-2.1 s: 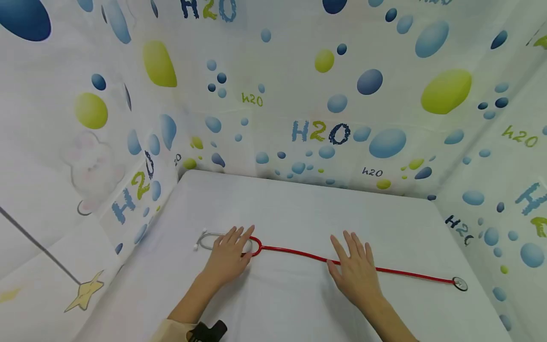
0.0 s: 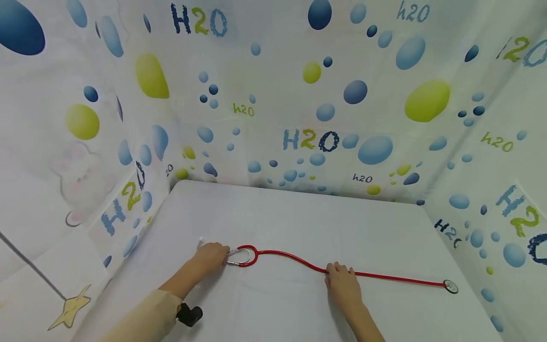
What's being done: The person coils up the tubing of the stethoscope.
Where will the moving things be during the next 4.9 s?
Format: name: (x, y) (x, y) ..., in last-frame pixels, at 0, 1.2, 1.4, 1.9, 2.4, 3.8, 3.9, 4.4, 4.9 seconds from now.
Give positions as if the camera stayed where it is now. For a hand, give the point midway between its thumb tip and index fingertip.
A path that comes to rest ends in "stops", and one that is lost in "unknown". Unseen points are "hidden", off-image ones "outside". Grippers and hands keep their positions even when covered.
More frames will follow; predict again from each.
red stethoscope: (308, 264) (310, 272) (310, 270) (319, 271) (320, 292) (295, 283) (295, 279) (285, 273) (286, 274)
left hand: (218, 260) (216, 267) (218, 265) (228, 263) (234, 259) (243, 270) (243, 271) (247, 273) (254, 275)
right hand: (321, 276) (324, 283) (322, 281) (287, 258) (273, 271) (267, 297) (269, 292) (273, 271) (280, 260)

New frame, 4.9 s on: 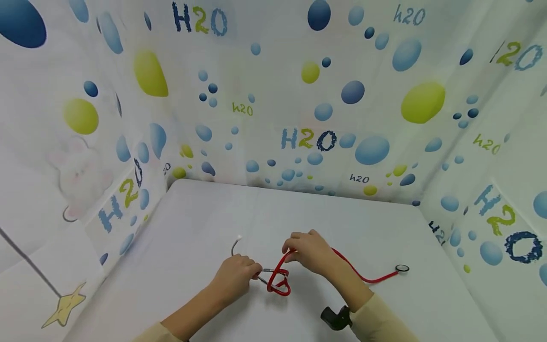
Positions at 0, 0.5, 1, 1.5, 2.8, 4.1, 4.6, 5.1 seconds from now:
red stethoscope: (284, 272) (284, 268) (282, 266) (284, 266) (275, 260) (272, 269) (284, 272) (289, 279)
left hand: (251, 273) (251, 268) (250, 263) (252, 261) (248, 255) (250, 267) (261, 272) (268, 275)
right hand: (278, 258) (272, 254) (270, 263) (271, 274) (256, 301) (267, 266) (279, 253) (288, 244)

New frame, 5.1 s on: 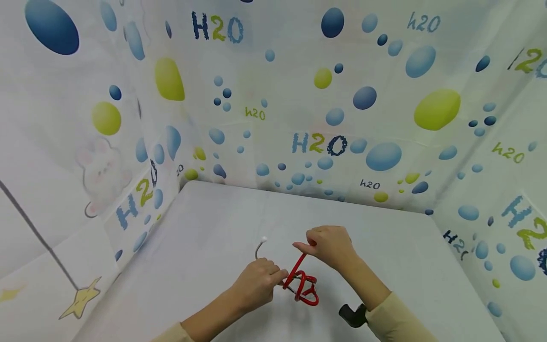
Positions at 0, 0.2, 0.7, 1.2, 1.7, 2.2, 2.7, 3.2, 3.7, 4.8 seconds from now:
red stethoscope: (297, 282) (297, 280) (295, 280) (302, 277) (296, 266) (284, 249) (275, 248) (276, 260) (281, 264) (293, 288)
left hand: (277, 277) (276, 275) (272, 275) (278, 273) (272, 263) (260, 248) (252, 248) (254, 259) (261, 264) (275, 282)
right hand: (297, 248) (299, 244) (299, 243) (296, 247) (287, 260) (279, 266) (275, 280) (284, 292) (286, 281) (280, 279)

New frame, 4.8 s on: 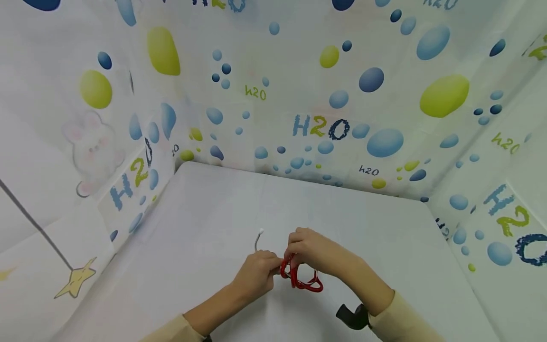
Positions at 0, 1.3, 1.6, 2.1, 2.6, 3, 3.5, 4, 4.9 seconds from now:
red stethoscope: (293, 274) (288, 252) (285, 248) (274, 238) (272, 243) (273, 247) (275, 255) (275, 258) (272, 260)
left hand: (275, 267) (271, 249) (267, 245) (255, 237) (254, 243) (255, 250) (257, 262) stops

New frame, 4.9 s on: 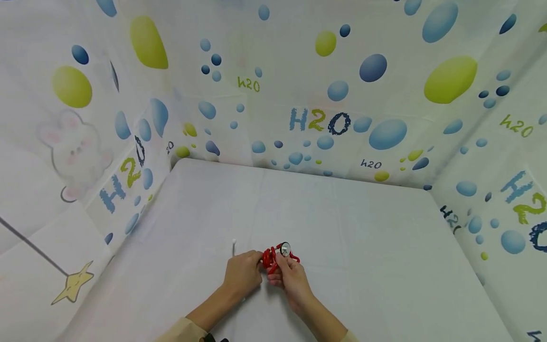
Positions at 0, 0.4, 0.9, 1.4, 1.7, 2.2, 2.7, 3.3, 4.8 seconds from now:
right hand: (266, 258) (265, 262) (267, 261) (269, 263) (271, 264) (272, 263) (274, 264) (276, 268) (282, 268)

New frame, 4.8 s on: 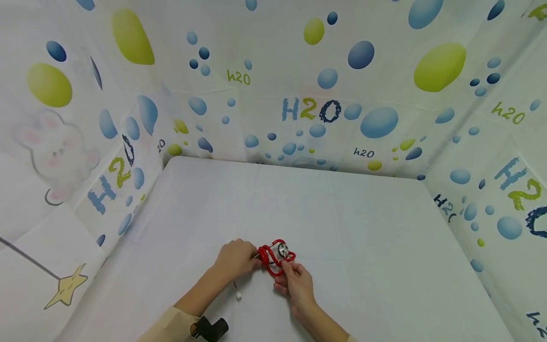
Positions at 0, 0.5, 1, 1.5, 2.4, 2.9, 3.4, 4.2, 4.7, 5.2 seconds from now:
red stethoscope: (270, 257) (270, 257) (269, 257) (269, 256) (286, 219) (291, 217) (290, 216) (292, 216) (294, 216) (295, 230)
left hand: (251, 263) (250, 262) (246, 263) (245, 259) (264, 221) (271, 217) (272, 217) (266, 216) (268, 216) (271, 225)
right hand: (277, 262) (279, 262) (279, 262) (281, 261) (292, 261) (292, 263) (293, 263) (307, 260) (330, 258) (307, 252)

